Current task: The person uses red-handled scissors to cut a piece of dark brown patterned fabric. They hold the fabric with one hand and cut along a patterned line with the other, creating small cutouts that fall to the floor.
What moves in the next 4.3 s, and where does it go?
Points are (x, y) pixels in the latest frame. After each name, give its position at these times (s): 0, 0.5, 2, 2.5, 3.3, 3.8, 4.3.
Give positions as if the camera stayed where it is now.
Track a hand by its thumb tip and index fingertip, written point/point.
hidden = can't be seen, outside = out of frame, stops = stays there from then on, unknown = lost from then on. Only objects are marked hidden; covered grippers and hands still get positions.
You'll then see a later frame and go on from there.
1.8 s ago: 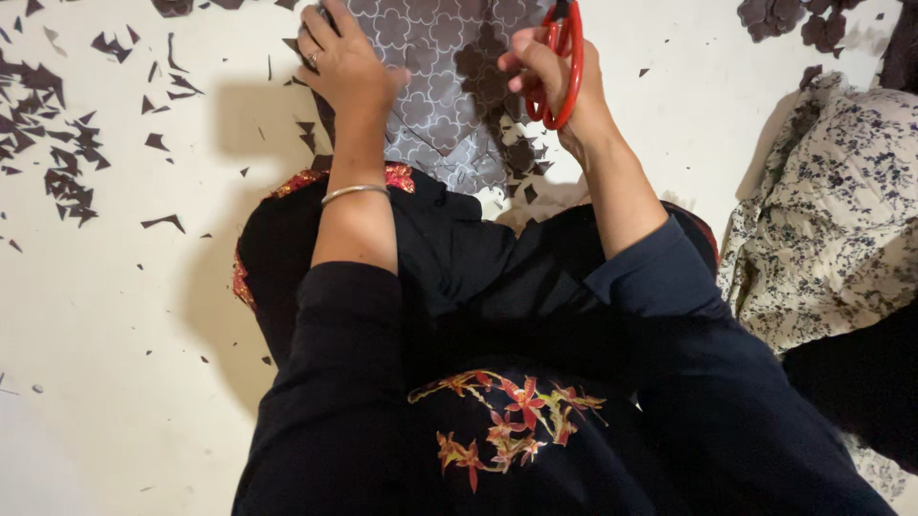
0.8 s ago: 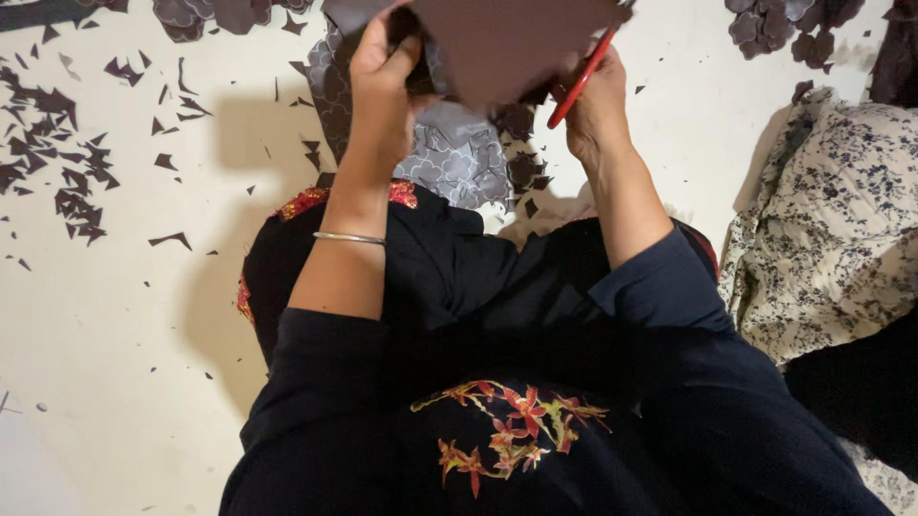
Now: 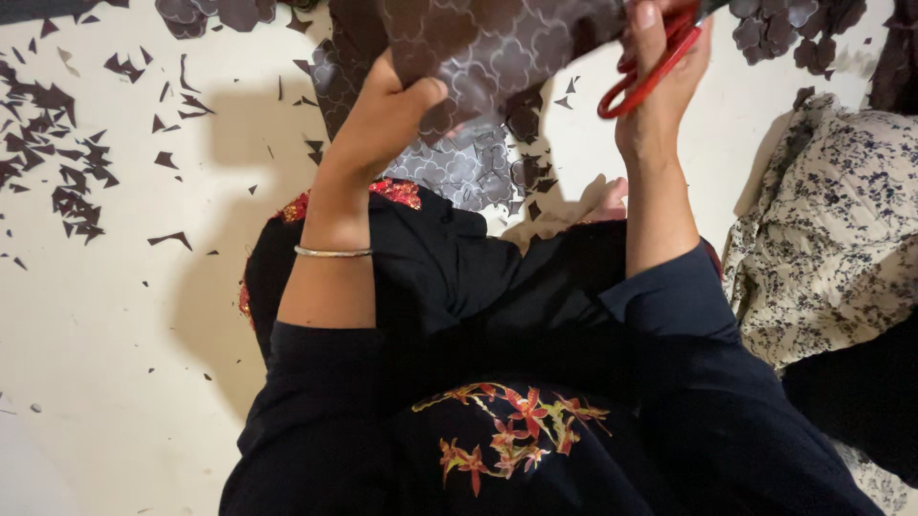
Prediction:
red-handled scissors: (674, 40) (547, 92) (498, 142) (502, 145) (510, 140) (516, 139) (525, 136)
dark brown flower-patterned fabric sheet: (495, 46) (413, 29) (394, 30) (427, 41) (440, 48) (440, 51) (447, 55)
left hand: (441, 87)/(448, 64) (389, 53)/(389, 32) (389, 33)/(408, 12) (439, 79)/(427, 32) (473, 77)/(456, 50) (475, 74)/(464, 66) (470, 76)/(454, 55)
right hand: (644, 13)/(650, 13) (534, 96)/(514, 95) (474, 181)/(476, 152) (487, 185)/(484, 163) (524, 174)/(498, 164) (531, 170)/(519, 172) (537, 169)/(537, 169)

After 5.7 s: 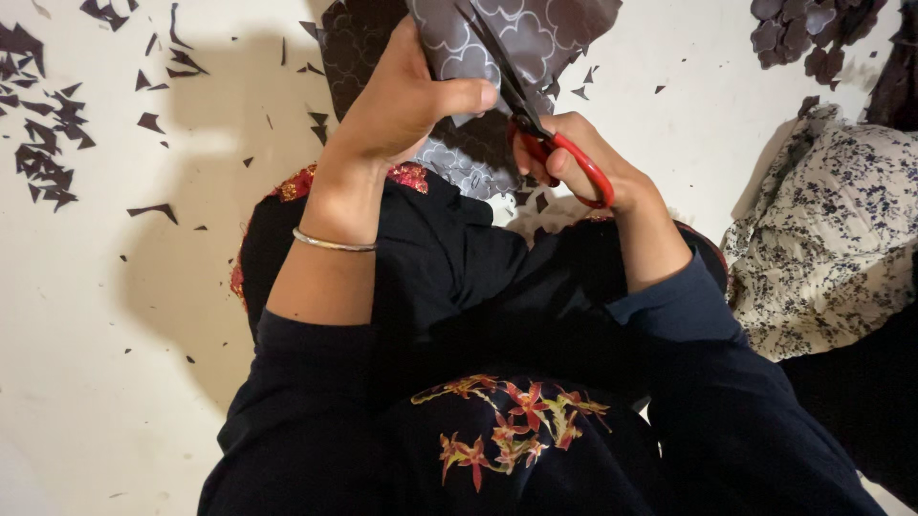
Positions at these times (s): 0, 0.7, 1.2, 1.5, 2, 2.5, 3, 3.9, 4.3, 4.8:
red-handled scissors: (539, 129) (543, 132) (525, 107) (540, 116) (551, 120) (562, 132) (558, 131) (571, 147) (549, 132) (542, 134)
dark brown flower-patterned fabric sheet: (509, 43) (517, 49) (485, 33) (487, 15) (487, 25) (492, 40) (499, 50) (509, 68) (512, 45) (506, 47)
left hand: (490, 93)/(490, 38) (475, 104)/(480, 43) (472, 27)/outside (434, 17)/outside (442, 39)/outside (449, 56)/outside (460, 64)/outside (471, 108)/(509, 11) (472, 59)/outside (476, 55)/outside
right hand: (565, 161)/(535, 172) (570, 162)/(556, 175) (523, 125)/(526, 155) (572, 129)/(536, 170) (581, 131)/(553, 180) (609, 134)/(565, 196) (600, 140)/(554, 188) (602, 164)/(551, 188) (578, 162)/(539, 175) (579, 169)/(532, 177)

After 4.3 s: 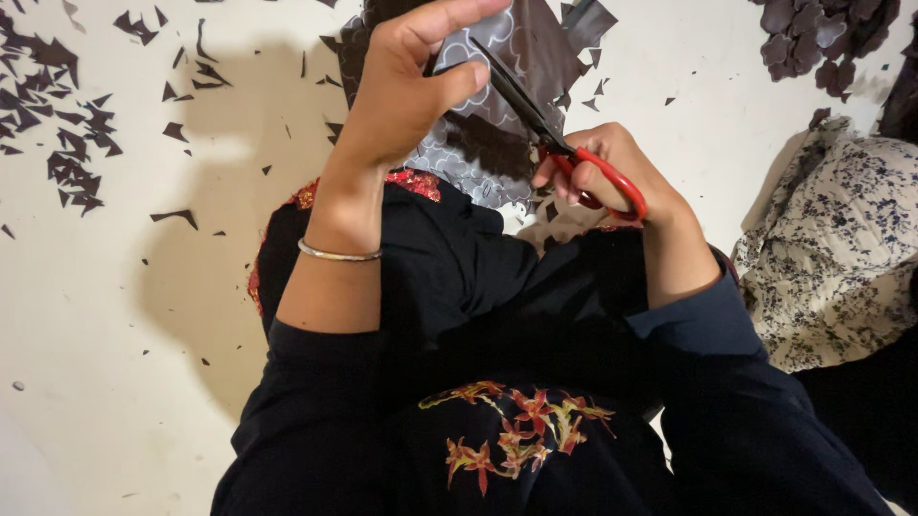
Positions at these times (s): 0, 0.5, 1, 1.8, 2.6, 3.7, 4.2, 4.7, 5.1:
red-handled scissors: (554, 143) (546, 145) (562, 144) (572, 157) (575, 126) (601, 78) (622, 83) (558, 89) (520, 123)
dark brown flower-patterned fabric sheet: (516, 60) (511, 63) (512, 65) (526, 85) (503, 55) (477, 60) (516, 79) (393, 63) (410, 88)
small brown flower cutout: hidden hidden hidden (468, 95) (462, 24) hidden hidden hidden hidden
left hand: (478, 75)/(500, 8) (481, 70)/(493, 4) (485, 80)/(507, 6) (486, 109)/(523, 32) (448, 21)/(450, 18) (512, 107)/(507, 137) (520, 97)/(528, 137) (467, 39)/(492, 64) (486, 52)/(504, 87)
right hand: (581, 173)/(545, 185) (582, 178)/(537, 187) (574, 176)/(566, 183) (628, 175)/(584, 203) (623, 146)/(540, 173) (560, 87)/(565, 102) (585, 126)/(580, 118) (548, 107)/(518, 111) (522, 148)/(493, 146)

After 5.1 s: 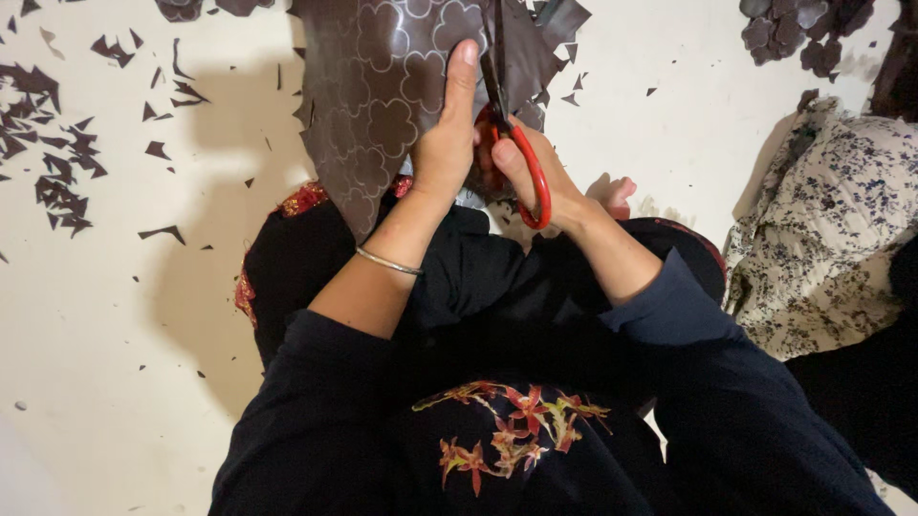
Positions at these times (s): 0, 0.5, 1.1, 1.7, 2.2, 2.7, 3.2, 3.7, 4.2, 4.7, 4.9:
red-handled scissors: (502, 122) (507, 125) (508, 116) (555, 93) (625, 64) (656, 48) (533, 122) (526, 138) stops
dark brown flower-patterned fabric sheet: (390, 93) (400, 97) (392, 87) (449, 52) (480, 65) (496, 32) (451, 50) (467, 56) (475, 62) stops
left hand: (465, 52)/(486, 86) (476, 69)/(483, 56) (460, 61)/(472, 67) (456, 115)/(466, 91) (439, 112)/(463, 86) (417, 39)/outside (402, 34)/(404, 7) (419, 51)/(425, 5) (437, 72)/(442, 8) (451, 67)/(435, 22) (450, 73)/(424, 46)
right hand: (504, 147)/(479, 146) (523, 153)/(484, 158) (521, 125)/(500, 154) (517, 107)/(524, 90) (586, 53)/(591, 65) (611, 48)/(624, 59) (528, 153)/(521, 154) (531, 153)/(531, 189) (538, 152)/(524, 191) (537, 150)/(515, 189) (536, 156)/(528, 183)

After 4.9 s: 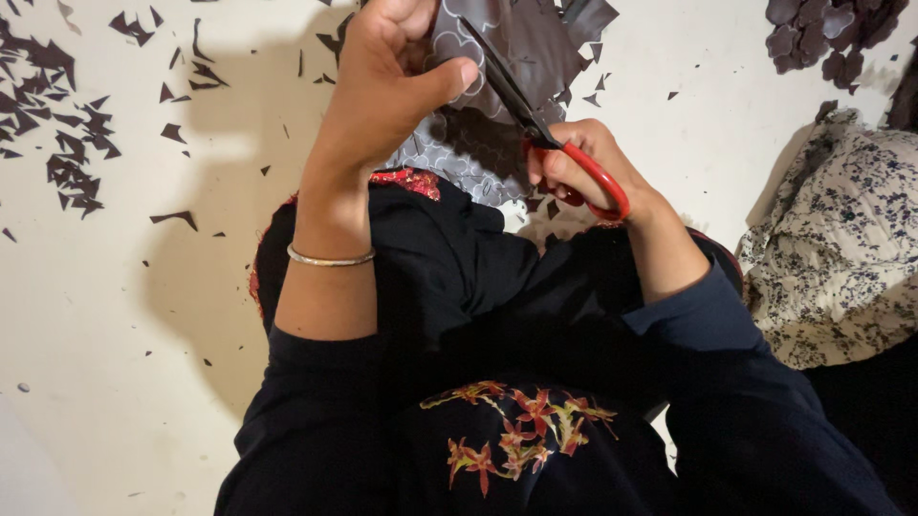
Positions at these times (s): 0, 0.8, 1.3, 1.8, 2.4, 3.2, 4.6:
red-handled scissors: (542, 135) (555, 132) (569, 138) (565, 142) (550, 144) (541, 144) (568, 156)
dark brown flower-patterned fabric sheet: (505, 57) (504, 62) (506, 69) (516, 78) (520, 80) (519, 77) (512, 98)
left hand: (472, 70)/(447, 42) (475, 78)/(456, 56) (478, 95)/(486, 17) (478, 114)/(507, 26) (492, 124)/(518, 34) (488, 116)/(503, 32) (475, 158)/(527, 72)
right hand: (553, 158)/(541, 184) (560, 162)/(571, 173) (581, 169)/(590, 176) (587, 169)/(576, 188) (608, 167)/(567, 200) (580, 166)/(558, 193) (615, 175)/(580, 196)

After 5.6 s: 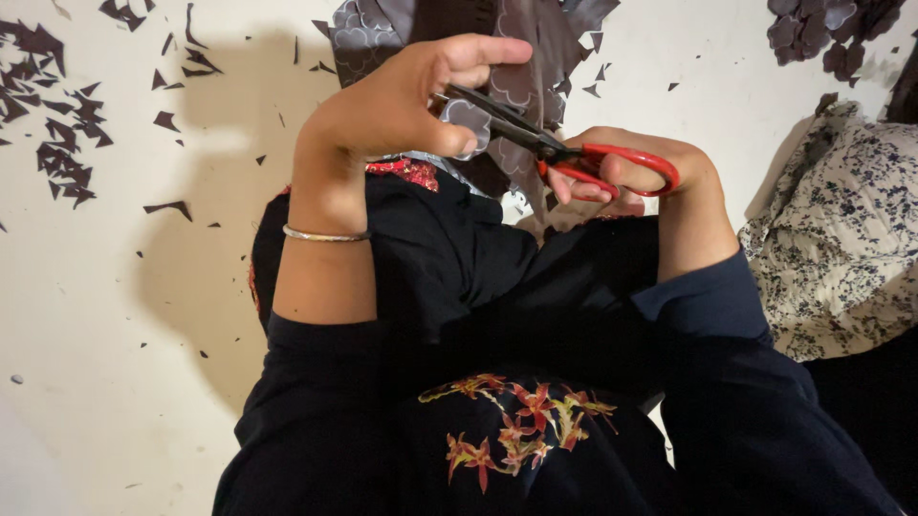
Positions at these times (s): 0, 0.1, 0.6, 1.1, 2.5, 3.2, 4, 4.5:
red-handled scissors: (559, 151) (560, 151) (557, 150) (558, 153) (617, 53) (614, 60) (652, 49) (542, 86)
dark brown flower-patterned fabric sheet: (509, 86) (510, 86) (514, 87) (516, 90) (528, 71) (495, 32) (517, 23) (312, 17)
left hand: (461, 150)/(527, 58) (460, 151)/(526, 59) (470, 157)/(534, 61) (468, 164)/(539, 66) outside (459, 23)/(455, 11) (479, 44)/(492, 48) outside
right hand: (607, 172)/(572, 203) (618, 167)/(574, 204) (630, 159)/(561, 180) (632, 160)/(575, 206) (568, 62)/(581, 40) (562, 67)/(584, 51) (598, 51)/(609, 51) (528, 113)/(524, 116)

